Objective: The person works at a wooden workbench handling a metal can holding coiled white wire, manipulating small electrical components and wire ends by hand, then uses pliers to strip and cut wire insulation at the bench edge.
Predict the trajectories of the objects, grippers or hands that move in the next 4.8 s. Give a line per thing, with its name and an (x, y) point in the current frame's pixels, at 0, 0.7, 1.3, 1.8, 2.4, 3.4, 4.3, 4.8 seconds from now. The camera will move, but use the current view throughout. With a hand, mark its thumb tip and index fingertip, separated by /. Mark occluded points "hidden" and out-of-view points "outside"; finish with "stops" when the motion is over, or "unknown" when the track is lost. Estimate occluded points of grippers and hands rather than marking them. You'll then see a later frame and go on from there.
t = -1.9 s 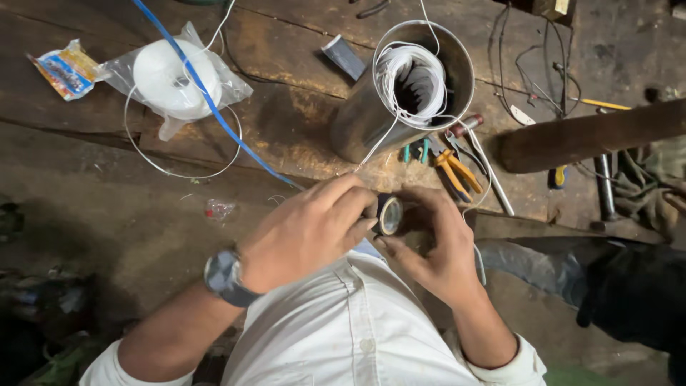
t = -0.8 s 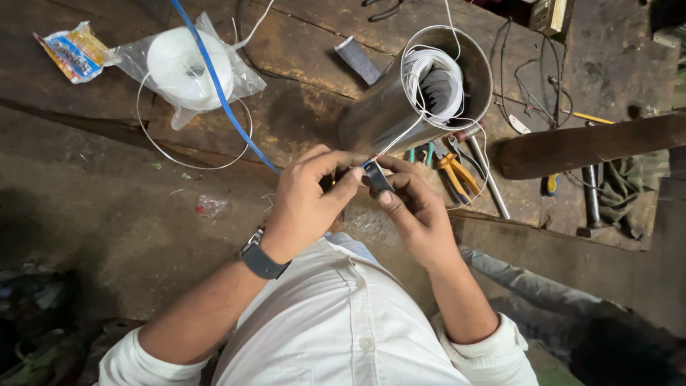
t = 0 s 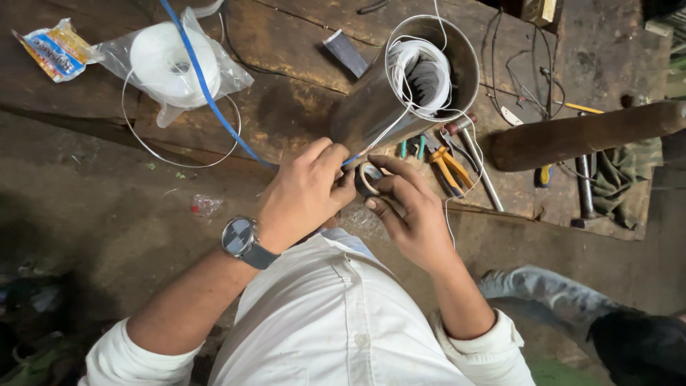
black electrical tape roll: (369, 179) (364, 171) (348, 137) (378, 170) (357, 160) (406, 153) (358, 114) (384, 137)
blue cable: (204, 86) (203, 74) (217, 46) (249, 91) (212, 38) (235, 81) (229, 56) (229, 51)
white lead wire: (387, 131) (388, 129) (382, 127) (368, 122) (391, 124) (401, 122) (393, 114) (394, 114)
left hand: (352, 176)/(342, 164) (348, 169)/(351, 150) (341, 167)/(329, 160) (328, 157)/(323, 147) (349, 158)/(340, 154) (377, 146)/(352, 156) (366, 129)/(348, 129) (364, 124)/(351, 128)
right hand: (369, 204)/(379, 192) (370, 191)/(363, 177) (358, 136)/(377, 104) (387, 164)/(390, 128) (375, 171)/(382, 153) (411, 145)/(421, 133) (377, 153)/(384, 139) (406, 137)/(406, 122)

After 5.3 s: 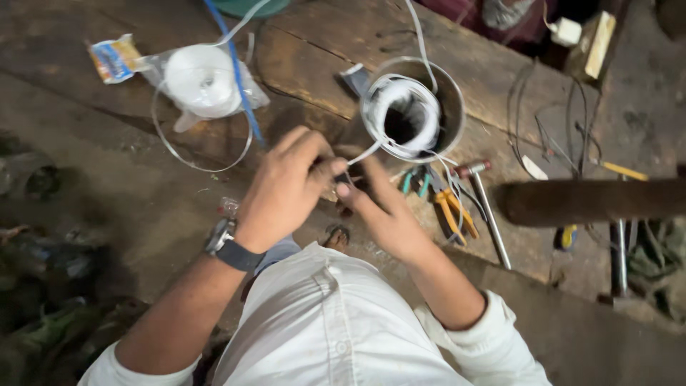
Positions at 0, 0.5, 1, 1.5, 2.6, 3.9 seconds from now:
wide black rubber strip: (356, 80) hidden hidden hidden (454, 217) outside
blue cable: (238, 75) (243, 75) (249, 75) (251, 64) (259, 93) (259, 93)
left hand: (342, 163)/(325, 161) (339, 157)/(329, 165) (345, 173)/(338, 164) (338, 193)/(334, 162) (316, 193)/(312, 183) outside
right hand: (342, 193)/(344, 163) (340, 228)/(329, 212) (402, 228)/(405, 201) (412, 173)/(428, 155) (494, 248)/(492, 246) outside

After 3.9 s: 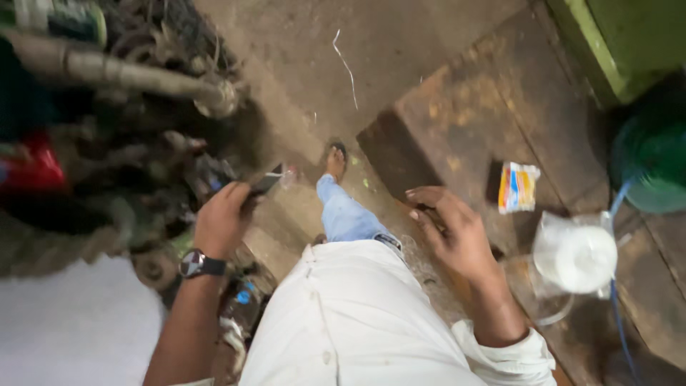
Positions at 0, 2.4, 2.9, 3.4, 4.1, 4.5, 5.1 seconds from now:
wide black rubber strip: (265, 183) outside outside outside (359, 296) outside outside
brass-handled scissors: hidden hidden outside (280, 47) (330, 253) (345, 373) outside
left hand: (261, 197)/(253, 190) outside outside outside (396, 287)/(391, 291) outside outside

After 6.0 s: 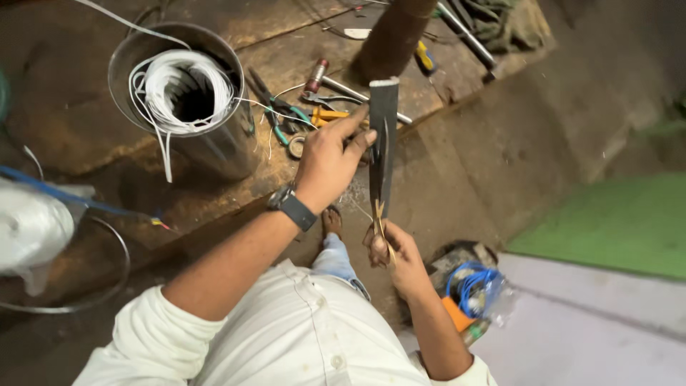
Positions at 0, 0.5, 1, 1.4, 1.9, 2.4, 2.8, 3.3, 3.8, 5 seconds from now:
wide black rubber strip: (383, 139) (358, 76) (341, 84) (344, 60) (339, 65) stops
brass-handled scissors: (378, 209) (379, 128) (365, 107) (360, 79) (366, 88) (370, 99) stops
narrow black rubber strip: hidden hidden hidden hidden (375, 54) (322, 178) (292, 207) (238, 209) (226, 224) (237, 236)
left hand: (370, 133)/(366, 102) (367, 58)/(361, 48) (345, 18)/(336, 19) (352, 1)/(341, 11) (366, 27)/(348, 3) (321, 185)/(310, 182) (287, 216)/(287, 218) (226, 217)/(237, 215) (209, 233)/(212, 229) (218, 247)/(219, 238)
right hand: (374, 238)/(368, 243) (386, 149)/(384, 163) (367, 125)/(372, 137) (365, 87)/(365, 106) (376, 110)/(384, 96) (371, 144)/(363, 128) (306, 190)/(295, 178) (257, 217)/(246, 200) (244, 233)/(237, 214) (259, 234)/(257, 217)

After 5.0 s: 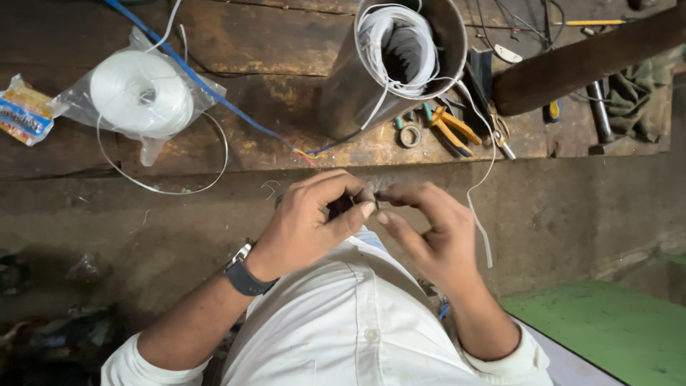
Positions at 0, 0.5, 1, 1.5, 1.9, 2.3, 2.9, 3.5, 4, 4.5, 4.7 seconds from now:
narrow black rubber strip: (377, 204) (387, 206) (379, 190) (451, 170) (405, 172) (353, 171) (342, 171) (341, 203) (284, 118) (340, 168) (332, 155)
blue cable: (209, 91) (209, 91) (209, 91) (209, 91) (209, 91) (187, 78) (194, 84) (191, 75) (189, 71) (195, 79) (193, 76)
white lead wire: (375, 109) (375, 109) (375, 109) (375, 109) (375, 109) (372, 103) (363, 106) (368, 102) (371, 98) (375, 93) (371, 100)
left hand: (367, 208)/(362, 198) (376, 223)/(375, 204) (376, 221)/(374, 204) (362, 146)/(358, 110) (355, 137)/(356, 102) (320, 163)/(315, 152) (318, 159)/(314, 146) (316, 163)/(314, 148) (314, 165)/(313, 149) (324, 162)/(317, 145) (317, 163)/(316, 144)
right hand: (391, 209)/(398, 194) (395, 211)/(400, 202) (404, 198)/(402, 188) (461, 152)/(462, 143) (408, 152)/(409, 139) (348, 157)/(344, 147) (336, 151)/(336, 150) (333, 151)/(333, 151) (323, 126)/(316, 113) (344, 147)/(322, 132) (334, 165)/(332, 164)

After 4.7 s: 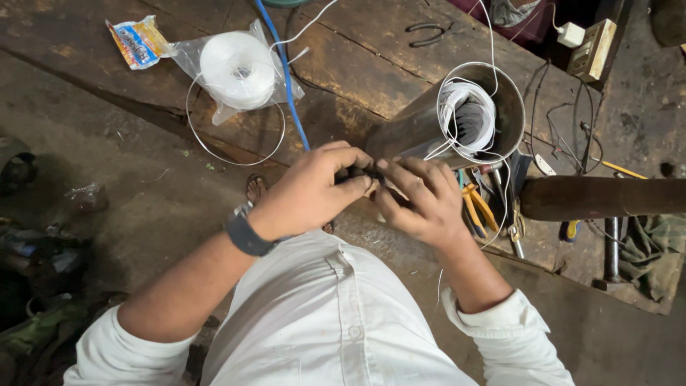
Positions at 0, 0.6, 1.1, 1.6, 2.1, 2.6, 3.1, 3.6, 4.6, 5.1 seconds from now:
narrow black rubber strip: (384, 182) (386, 124) (397, 217) (378, 147) (401, 169) (386, 195) (385, 157) (383, 193) (387, 204) (399, 161)
right hand: (379, 192)/(383, 189) (390, 159)/(397, 132) (389, 170)/(388, 164) (397, 166)/(397, 142) (400, 161)/(396, 146) (397, 178)/(395, 158) (401, 148)/(397, 133) (392, 185)/(385, 177) (399, 174)/(399, 172) (404, 158)/(408, 141)

